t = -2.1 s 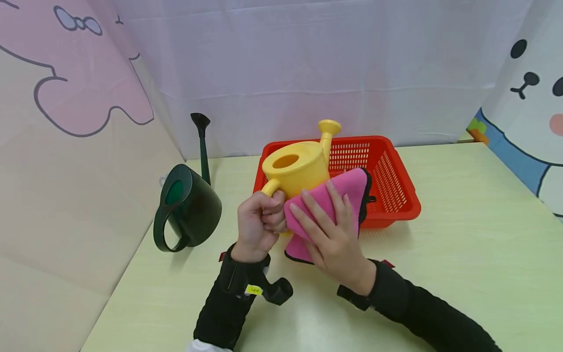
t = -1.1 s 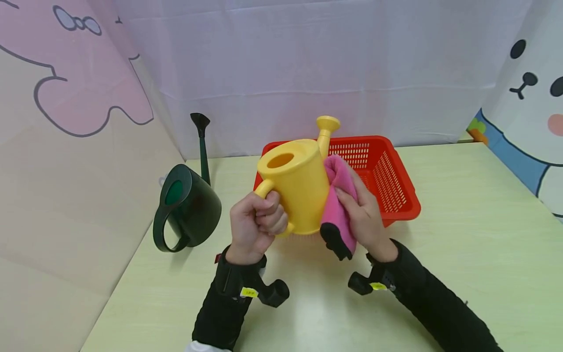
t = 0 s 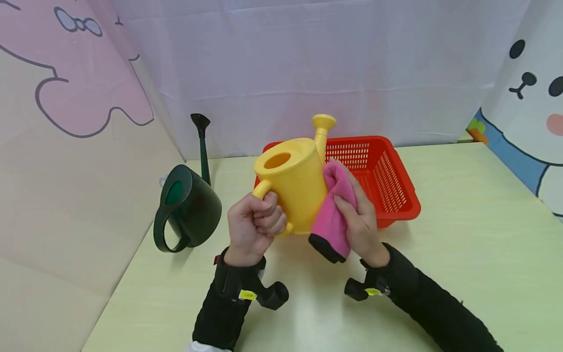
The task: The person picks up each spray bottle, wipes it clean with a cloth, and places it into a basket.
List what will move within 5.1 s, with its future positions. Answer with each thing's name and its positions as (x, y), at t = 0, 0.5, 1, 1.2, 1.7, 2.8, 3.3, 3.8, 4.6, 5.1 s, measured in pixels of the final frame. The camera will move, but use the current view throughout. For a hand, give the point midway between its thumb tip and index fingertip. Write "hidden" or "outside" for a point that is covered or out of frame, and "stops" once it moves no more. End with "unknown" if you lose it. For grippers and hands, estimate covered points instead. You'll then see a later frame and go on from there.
yellow watering can: (293, 181) (291, 180) (290, 173) (286, 175) (289, 179) (292, 182) (296, 183) (299, 170) (309, 191) (303, 183)
pink cloth with black trim: (333, 212) (322, 220) (328, 216) (322, 216) (335, 209) (328, 210) (336, 205) (328, 207) (349, 202) (341, 201)
left hand: (262, 208) (260, 207) (262, 202) (260, 201) (259, 207) (266, 208) (269, 208) (278, 207) (280, 214) (282, 211)
right hand: (335, 180) (329, 191) (294, 229) (305, 213) (335, 173) (323, 197) (337, 185) (305, 232) (353, 175) (328, 200)

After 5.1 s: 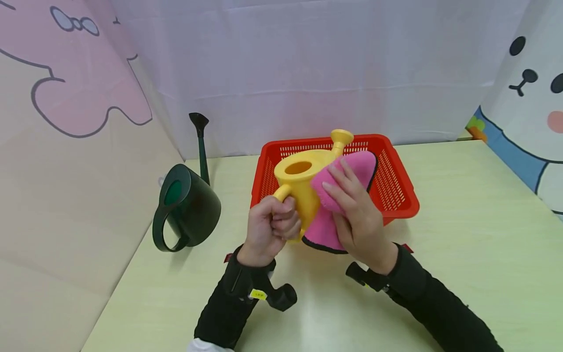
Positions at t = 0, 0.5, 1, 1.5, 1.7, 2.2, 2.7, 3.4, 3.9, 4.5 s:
yellow watering can: (301, 182) (306, 169) (306, 191) (300, 184) (298, 171) (295, 183) (299, 186) (289, 177) (290, 172) (299, 179)
pink cloth with black trim: (339, 200) (336, 199) (344, 202) (336, 206) (334, 203) (330, 211) (339, 205) (324, 214) (410, 175) (428, 172)
left hand: (280, 211) (286, 210) (279, 212) (276, 208) (277, 207) (275, 208) (271, 209) (266, 200) (276, 179) (300, 185)
right hand: (325, 199) (307, 212) (346, 170) (330, 186) (305, 213) (325, 193) (338, 174) (310, 211) (443, 142) (472, 133)

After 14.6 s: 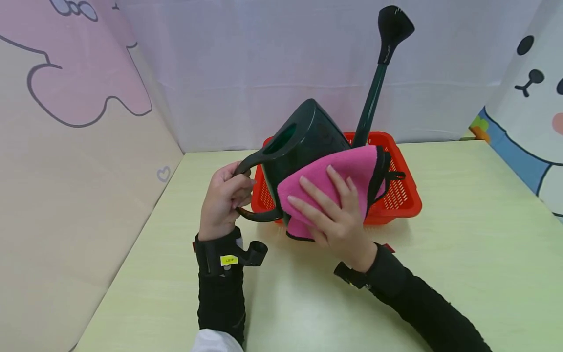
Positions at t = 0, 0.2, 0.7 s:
pink cloth with black trim: hidden (320, 198) (339, 184)

